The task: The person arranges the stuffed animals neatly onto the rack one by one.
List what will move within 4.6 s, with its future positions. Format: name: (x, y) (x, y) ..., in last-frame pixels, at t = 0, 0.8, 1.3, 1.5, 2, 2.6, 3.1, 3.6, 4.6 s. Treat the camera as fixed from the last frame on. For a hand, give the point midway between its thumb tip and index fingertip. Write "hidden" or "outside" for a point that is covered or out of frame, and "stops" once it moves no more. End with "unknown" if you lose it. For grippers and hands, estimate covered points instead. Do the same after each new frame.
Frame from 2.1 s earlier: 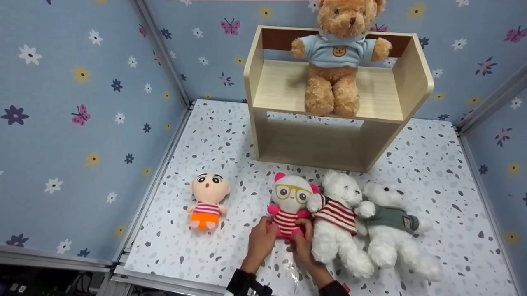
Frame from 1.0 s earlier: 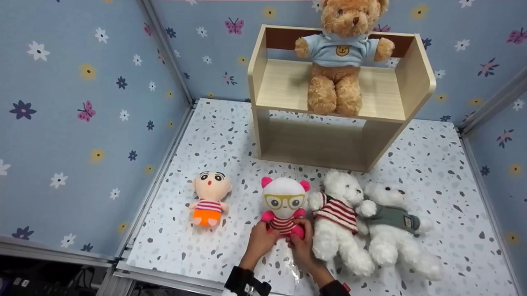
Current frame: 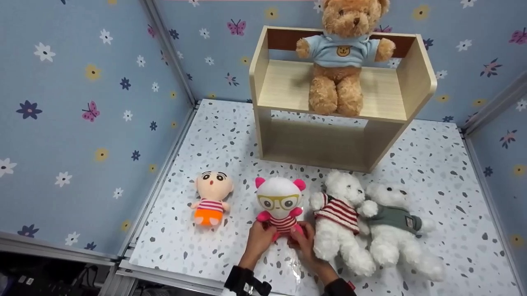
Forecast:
pink and white panda plush with yellow glasses: (279, 209) (273, 205) (265, 197) (262, 192) (259, 188) (262, 193) (263, 194) (269, 181) (277, 132)
left hand: (268, 221) (263, 216) (259, 209) (256, 206) (254, 202) (256, 206) (257, 205) (264, 193) (268, 149)
right hand: (286, 222) (285, 238) (299, 263) (307, 265) (335, 228) (392, 128) (387, 118) (388, 119) (392, 116)

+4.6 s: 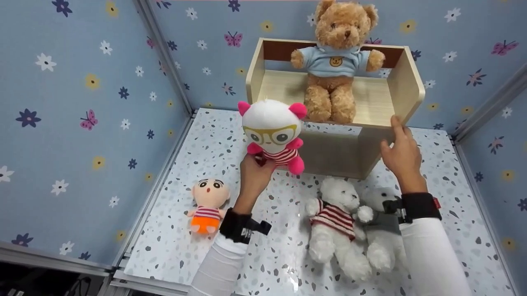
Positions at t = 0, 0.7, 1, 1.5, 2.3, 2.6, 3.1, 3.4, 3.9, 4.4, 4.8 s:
pink and white panda plush with yellow glasses: (273, 139) (280, 121) (273, 118) (274, 101) (280, 80) (282, 78) (285, 76) stops
left hand: (265, 155) (262, 137) (262, 135) (266, 123) (270, 108) (270, 106) (268, 99) (268, 98) (264, 113) (264, 134) (269, 171)

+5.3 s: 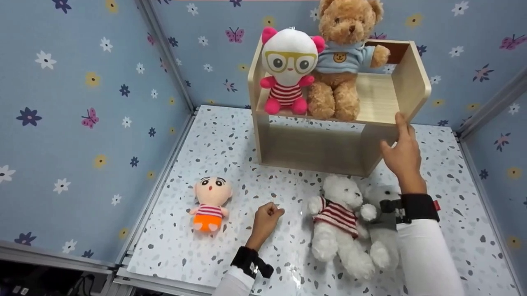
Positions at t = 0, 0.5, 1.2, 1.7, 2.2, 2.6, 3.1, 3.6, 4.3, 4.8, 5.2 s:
left hand: (274, 209) (271, 210) (272, 210) (272, 210) (272, 210) (272, 210) (273, 211) (285, 209) (321, 211) (318, 211) (317, 211)
right hand: (385, 123) (384, 124) (382, 134) (354, 175) (345, 192) (339, 205) (328, 210) stops

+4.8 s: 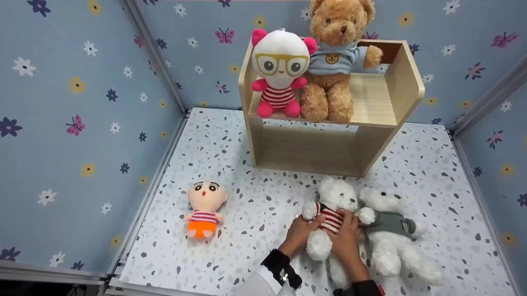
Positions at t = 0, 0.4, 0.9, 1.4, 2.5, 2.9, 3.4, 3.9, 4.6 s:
white teddy bear in red-striped sweater: (332, 220) (331, 220) (329, 219) (327, 221) (325, 222) (324, 221) (321, 221) (314, 214) (319, 218)
left hand: (314, 214) (312, 214) (309, 215) (306, 218) (299, 219) (298, 217) (296, 217) (286, 217) (297, 219)

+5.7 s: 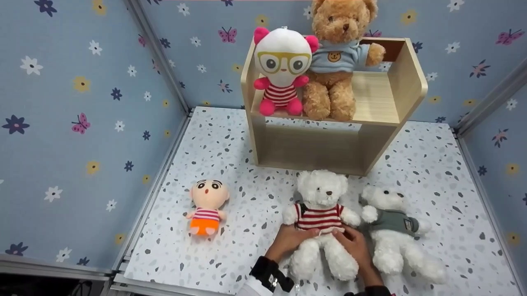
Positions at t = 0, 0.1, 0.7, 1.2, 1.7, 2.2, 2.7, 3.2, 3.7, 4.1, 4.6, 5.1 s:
white teddy bear in red-striped sweater: (319, 219) (319, 219) (316, 218) (305, 212) (304, 210) (303, 212) (303, 212) (303, 212) (302, 211) (301, 210) (299, 207) (297, 199)
left hand: (308, 218) (307, 218) (304, 221) (295, 218) (294, 216) (294, 217) (294, 218) (294, 218) (294, 218) (294, 218) (292, 215) (287, 204)
right hand: (328, 221) (327, 221) (325, 219) (332, 207) (367, 162) (378, 128) stops

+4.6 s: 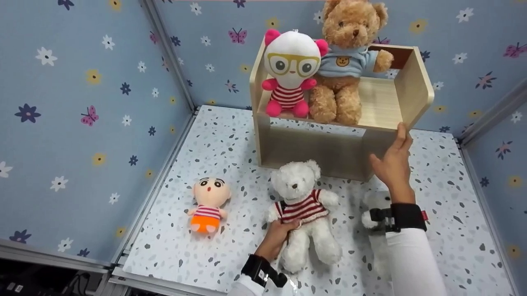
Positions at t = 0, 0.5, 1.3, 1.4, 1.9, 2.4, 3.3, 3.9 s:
white teddy bear in red-striped sweater: (301, 210) (299, 201) (298, 181) (297, 179) (294, 166) (290, 152) (294, 143) (292, 141)
left hand: (293, 217) (288, 205) (285, 184) (284, 180) (280, 168) (278, 153) (281, 143) (280, 143)

